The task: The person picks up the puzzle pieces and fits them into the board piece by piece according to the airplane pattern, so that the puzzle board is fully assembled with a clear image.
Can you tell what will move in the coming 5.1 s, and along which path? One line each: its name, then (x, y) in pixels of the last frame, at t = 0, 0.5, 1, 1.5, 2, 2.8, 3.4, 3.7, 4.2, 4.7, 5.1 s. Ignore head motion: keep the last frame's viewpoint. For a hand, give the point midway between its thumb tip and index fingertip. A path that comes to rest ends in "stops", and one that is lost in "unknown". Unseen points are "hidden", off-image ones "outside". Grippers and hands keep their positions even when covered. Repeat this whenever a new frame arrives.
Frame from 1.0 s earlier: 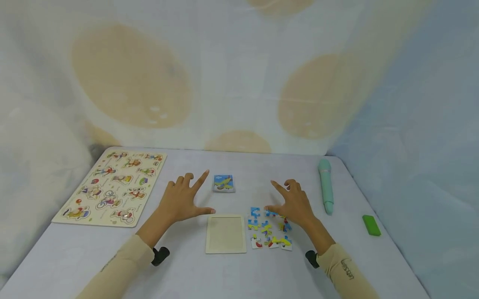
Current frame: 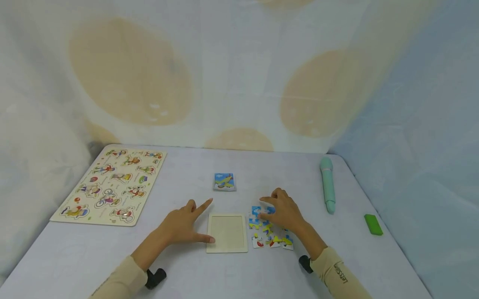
blue corner puzzle piece with cloud: (256, 210) (256, 210) (256, 210) (244, 214) (226, 224) (216, 222) stops
left hand: (214, 219) (213, 229) stops
right hand: (260, 208) (258, 212) (257, 213) (245, 217) (227, 226) (218, 237) (229, 224) (254, 214) (273, 212) stops

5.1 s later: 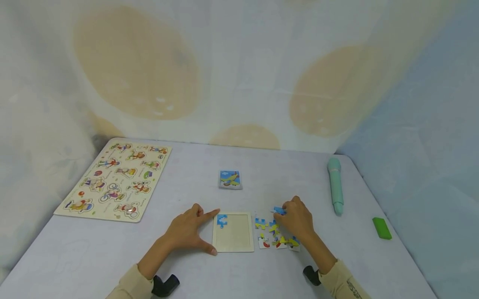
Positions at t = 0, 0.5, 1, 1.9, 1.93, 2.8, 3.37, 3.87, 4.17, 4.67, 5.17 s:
blue sky edge puzzle piece: (279, 210) (256, 216) (240, 219) (232, 219) stops
corner puzzle piece with red airplane tail: (293, 212) (293, 212) (293, 212) (293, 212) (293, 212) (293, 212) (293, 212) (293, 212) (293, 212) (293, 212) (281, 213)
right hand: (280, 213) (257, 217) (241, 221) (233, 228) (232, 229) (248, 219) (291, 213) (294, 214) (295, 214) (295, 213) (281, 214)

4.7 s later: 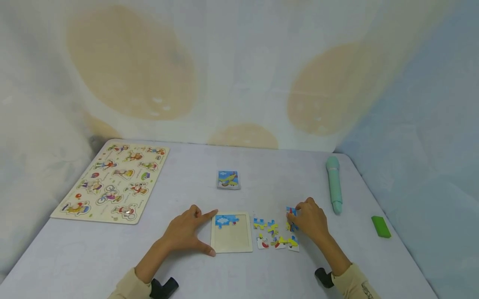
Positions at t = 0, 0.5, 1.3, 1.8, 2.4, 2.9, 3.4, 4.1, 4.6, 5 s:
corner puzzle piece with red airplane tail: (292, 212) (279, 212) (251, 216) (242, 218) stops
right hand: (293, 213) (280, 213) (252, 218) (244, 220) (238, 228) (236, 229) (233, 231) (261, 224) stops

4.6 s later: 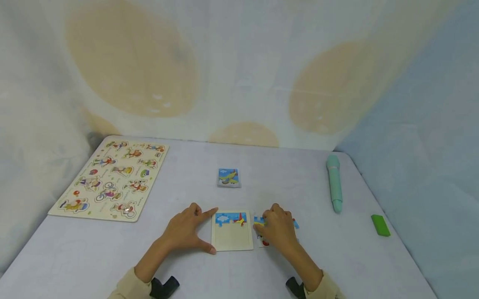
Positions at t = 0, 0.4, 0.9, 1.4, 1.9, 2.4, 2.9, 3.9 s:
blue and yellow edge puzzle piece: (259, 221) (259, 221) (249, 224) (234, 227) (223, 227) stops
right hand: (261, 223) (262, 223) (250, 225) (235, 226) (225, 228) (223, 229) (220, 241) (216, 241)

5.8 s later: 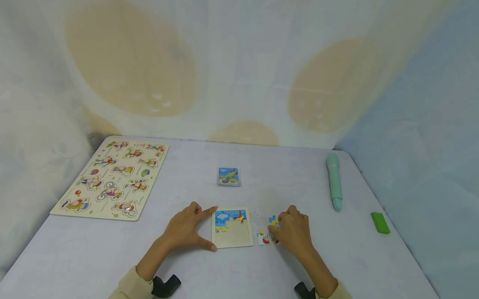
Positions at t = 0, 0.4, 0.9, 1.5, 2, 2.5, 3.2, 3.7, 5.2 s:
puzzle piece with yellow airplane body: (274, 221) (267, 218) (248, 221) (233, 224) stops
right hand: (275, 225) (268, 222) (249, 224) (235, 227) (232, 228) (231, 235) (230, 233) (232, 231) (295, 222)

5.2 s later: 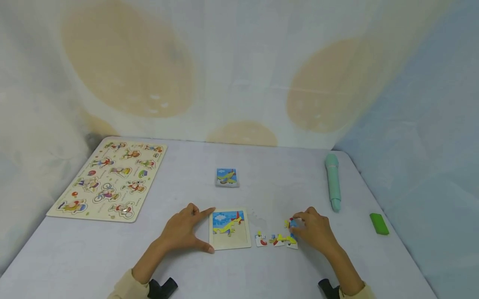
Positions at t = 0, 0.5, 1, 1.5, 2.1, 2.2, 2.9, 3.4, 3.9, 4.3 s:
blue edge puzzle piece with red and yellow tips: (293, 223) (293, 223) (294, 224) (281, 223) (260, 226) (257, 226) (242, 225) stops
right hand: (293, 224) (291, 224) (292, 226) (281, 224) (259, 228) (255, 228) (242, 227) (237, 234) stops

